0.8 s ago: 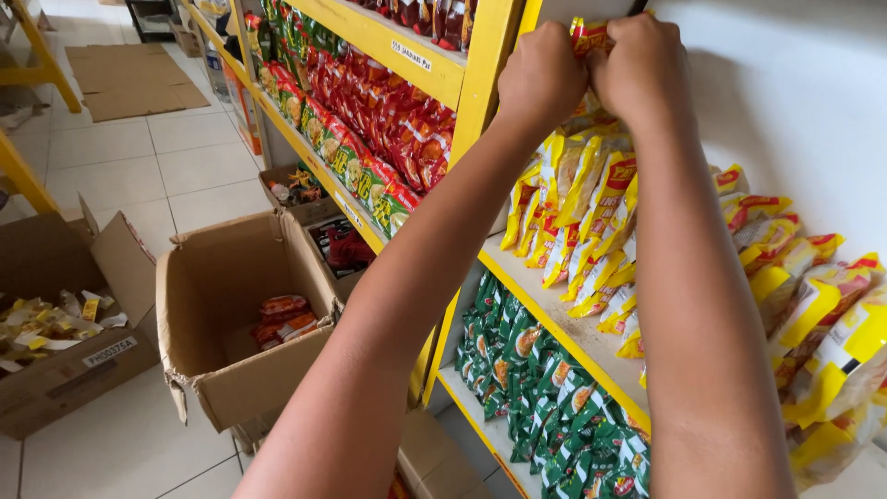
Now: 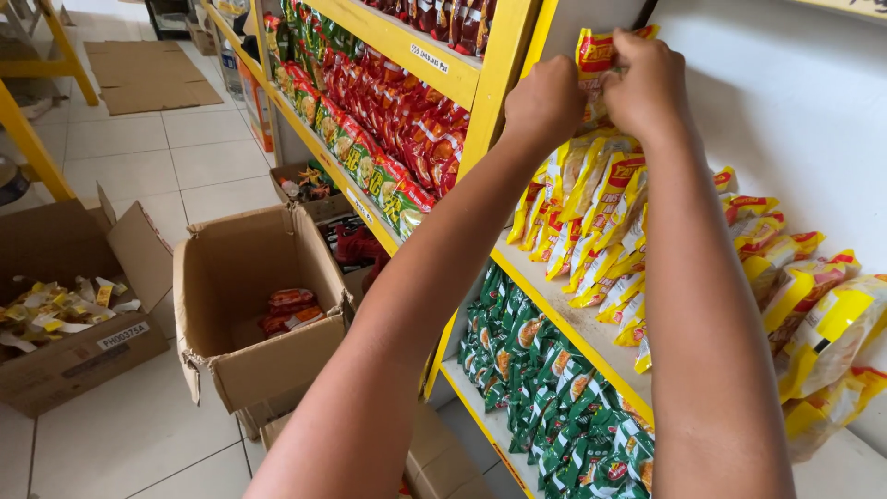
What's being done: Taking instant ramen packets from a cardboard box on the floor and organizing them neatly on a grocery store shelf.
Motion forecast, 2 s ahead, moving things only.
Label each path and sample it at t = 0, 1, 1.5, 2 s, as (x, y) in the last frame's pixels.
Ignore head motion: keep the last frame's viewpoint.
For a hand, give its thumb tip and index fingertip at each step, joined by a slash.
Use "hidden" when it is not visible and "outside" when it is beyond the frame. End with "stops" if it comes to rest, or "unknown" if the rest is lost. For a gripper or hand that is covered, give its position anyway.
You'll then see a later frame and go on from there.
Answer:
left hand: (587, 97)/(567, 81) (584, 83)/(557, 81) (452, 272)/(448, 272) outside
right hand: (612, 74)/(613, 38) (630, 74)/(621, 40) (476, 297)/(470, 272) (438, 477)/(459, 449)

